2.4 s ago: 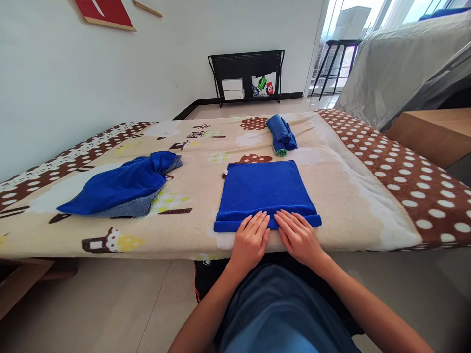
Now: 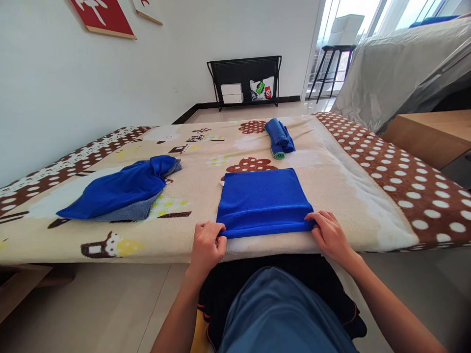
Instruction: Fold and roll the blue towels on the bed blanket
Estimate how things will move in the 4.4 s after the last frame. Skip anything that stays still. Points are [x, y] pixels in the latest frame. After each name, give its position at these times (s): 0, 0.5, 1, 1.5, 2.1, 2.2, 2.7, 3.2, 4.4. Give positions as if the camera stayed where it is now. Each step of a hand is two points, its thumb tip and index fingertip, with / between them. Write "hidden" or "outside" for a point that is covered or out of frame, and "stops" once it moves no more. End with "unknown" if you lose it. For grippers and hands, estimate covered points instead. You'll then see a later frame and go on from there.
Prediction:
left hand: [217, 235]/[226, 233] [252, 232]/[264, 219] [229, 226]/[232, 216] [246, 222]/[246, 211] [260, 218]/[260, 206] [248, 215]/[247, 204] [220, 229]/[226, 216] [223, 228]/[233, 219] [235, 221]/[236, 210]
right hand: [316, 226]/[305, 221] [284, 230]/[269, 220] [302, 223]/[296, 211] [287, 216]/[286, 206] [273, 216]/[270, 205] [282, 212]/[281, 202] [314, 220]/[309, 210] [310, 219]/[299, 212] [293, 217]/[293, 203]

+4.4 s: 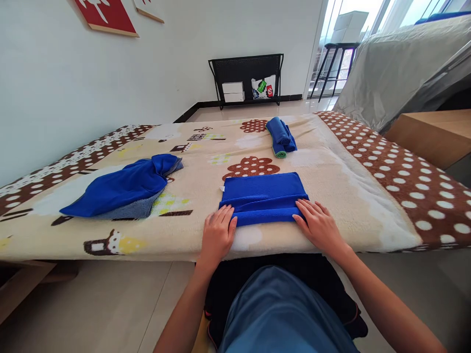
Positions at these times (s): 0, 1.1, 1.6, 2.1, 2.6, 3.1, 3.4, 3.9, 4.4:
left hand: [236, 220]/[238, 209] [263, 216]/[267, 206] [239, 211]/[238, 204] [246, 209]/[247, 201] [254, 211]/[257, 203] [242, 208]/[244, 201] [233, 211]/[236, 205] [226, 221]/[237, 210] [237, 220]/[246, 213]
right hand: [294, 216]/[294, 203] [269, 215]/[265, 207] [290, 207]/[292, 201] [281, 206]/[279, 200] [274, 207]/[273, 202] [296, 203]/[293, 204] [300, 205]/[304, 206] [305, 214]/[293, 205] [294, 215]/[284, 211]

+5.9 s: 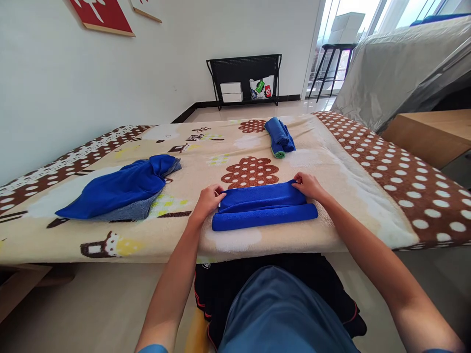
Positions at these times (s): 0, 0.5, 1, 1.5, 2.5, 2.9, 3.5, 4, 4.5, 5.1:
royal blue towel: [263, 207] [263, 204] [263, 205] [263, 205] [262, 196] [261, 194] [261, 195] [260, 195] [260, 193] [260, 210]
left hand: [226, 194]/[225, 194] [223, 186]/[223, 187] [230, 189]/[232, 182] [231, 198]/[235, 188] [237, 212]/[245, 206] [252, 205]/[251, 195] [257, 200]/[255, 191] [219, 213]/[223, 199] [229, 211]/[235, 199] [226, 213]/[231, 211]
right hand: [294, 184]/[294, 182] [293, 177]/[294, 177] [285, 182]/[284, 176] [289, 190]/[283, 182] [289, 206]/[284, 205] [276, 200]/[274, 191] [266, 195]/[265, 189] [305, 203]/[297, 193] [298, 199]/[291, 194] [296, 206]/[294, 207]

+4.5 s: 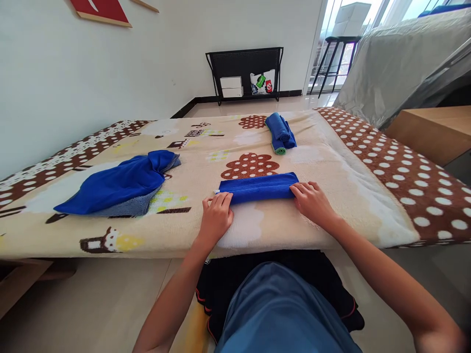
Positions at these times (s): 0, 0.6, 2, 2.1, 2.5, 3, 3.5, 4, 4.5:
royal blue towel: [260, 189] [260, 207] [267, 194] [270, 191] [309, 163] [288, 166] [356, 147] [352, 78] [318, 134]
left hand: [228, 208]/[234, 195] [225, 210]/[231, 207] [227, 210]/[230, 196] [232, 212]/[234, 198] [281, 237]/[279, 227] [277, 226]/[272, 214] [232, 197]/[232, 190] [199, 182]/[199, 181] [160, 191]/[150, 190]
right hand: [298, 195]/[292, 191] [296, 202]/[294, 204] [302, 190]/[299, 181] [304, 181]/[302, 171] [284, 113]/[292, 99] [265, 129]/[279, 128] [354, 93]/[377, 84] [367, 44]/[393, 28] [329, 144]/[342, 145]

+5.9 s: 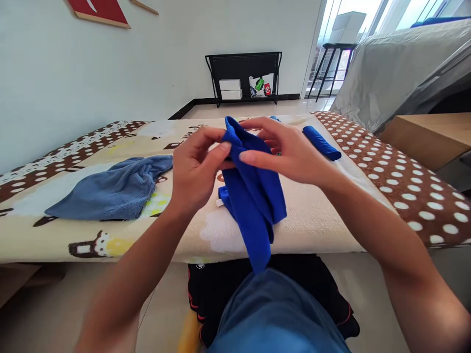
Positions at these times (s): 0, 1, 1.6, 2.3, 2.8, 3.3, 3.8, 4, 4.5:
royal blue towel: [254, 191] [254, 183] [252, 157] [263, 219] [260, 213] [256, 156] [256, 184] [256, 196] [255, 204]
left hand: [227, 142]/[227, 140] [207, 166]/[200, 163] [139, 148]/[130, 140] unknown
right hand: [245, 156]/[237, 136] [314, 141]/[318, 138] [418, 85]/[425, 69] [390, 190]/[374, 183] [375, 179]/[383, 176] [412, 115]/[422, 115] [396, 195]/[393, 192] [395, 222]/[389, 218] [399, 229]/[393, 228]

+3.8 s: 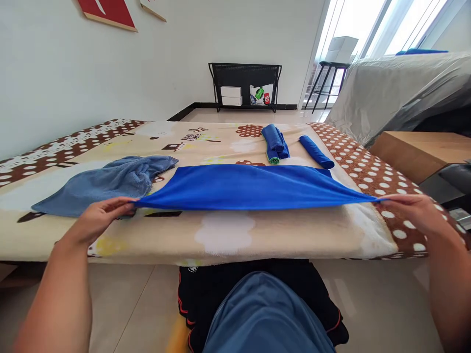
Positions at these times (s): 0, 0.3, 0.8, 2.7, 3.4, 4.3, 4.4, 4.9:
royal blue towel: [255, 187] [254, 199] [253, 206] [256, 209] stops
left hand: [137, 205]/[135, 200] [135, 227]/[137, 221] [120, 244]/[128, 237] [185, 177]/[185, 174] [186, 177]/[184, 171] [185, 178]/[181, 171] [186, 179]/[181, 173] [186, 176]/[178, 175]
right hand: [383, 204]/[380, 201] [382, 228]/[377, 225] [386, 236]/[381, 234] [329, 176]/[330, 176] [328, 165]/[328, 166] [327, 168]/[327, 167] [325, 171]/[325, 167] [323, 176]/[321, 172]

